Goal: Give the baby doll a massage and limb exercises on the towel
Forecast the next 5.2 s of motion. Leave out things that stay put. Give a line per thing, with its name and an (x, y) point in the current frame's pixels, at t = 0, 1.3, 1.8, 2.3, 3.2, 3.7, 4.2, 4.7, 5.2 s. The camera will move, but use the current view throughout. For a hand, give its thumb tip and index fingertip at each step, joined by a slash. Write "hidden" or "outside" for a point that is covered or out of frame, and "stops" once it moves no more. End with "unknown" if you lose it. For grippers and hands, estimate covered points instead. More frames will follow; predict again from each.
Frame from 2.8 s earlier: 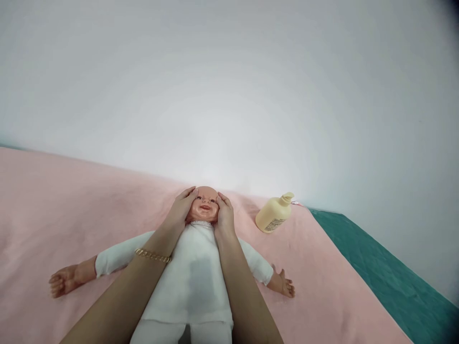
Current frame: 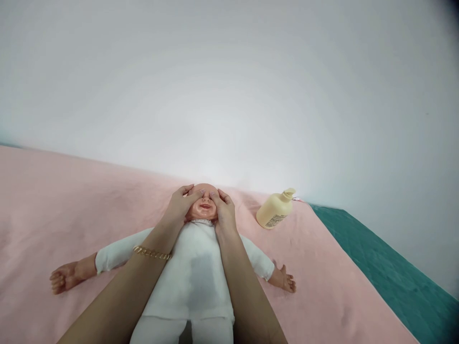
right hand: (212, 192)/(217, 191) (217, 195)/(217, 188) (214, 211)/(220, 198) (210, 212)/(222, 196) (210, 212)/(219, 196) (216, 208)/(219, 195) (207, 215)/(220, 196) (208, 213)/(220, 197) (214, 209)/(220, 196)

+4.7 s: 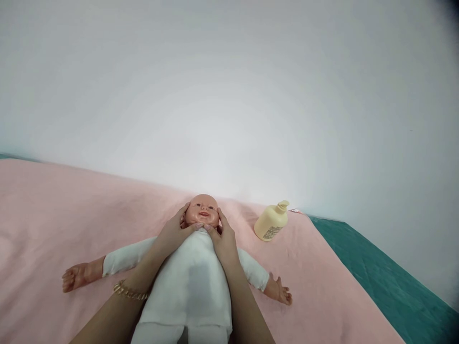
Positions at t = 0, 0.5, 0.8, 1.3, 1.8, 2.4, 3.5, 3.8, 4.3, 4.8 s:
left hand: (202, 222)/(189, 204) (197, 216)/(188, 203) (193, 213)/(188, 202) (201, 217)/(190, 203) (202, 219)/(196, 203) (196, 214)/(188, 201) (201, 220)/(189, 202) (200, 219)/(188, 202) (196, 214)/(187, 202) (195, 212)/(187, 202)
right hand: (207, 224)/(218, 208) (212, 220)/(218, 208) (215, 218)/(218, 208) (204, 224)/(219, 207) (207, 221)/(218, 206) (215, 217)/(217, 207) (205, 224)/(217, 208) (207, 222)/(217, 208) (213, 217)/(217, 207) (213, 217)/(218, 208)

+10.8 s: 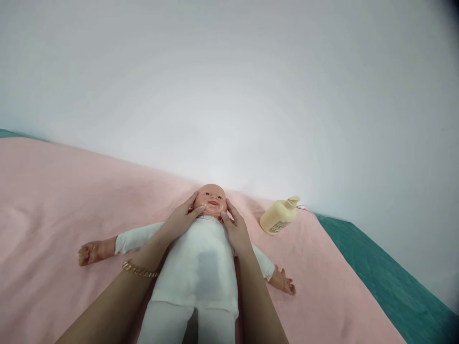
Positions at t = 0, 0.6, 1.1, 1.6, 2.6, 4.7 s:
left hand: (205, 204)/(197, 191) (203, 203)/(196, 191) (202, 193)/(197, 184) (278, 208)/(275, 219) (294, 193)/(294, 207) outside/(237, 232)
right hand: (222, 209)/(225, 198) (225, 208)/(225, 198) (274, 206)/(266, 199) (290, 221)/(293, 197) (290, 219)/(295, 197) (245, 263)/(180, 235)

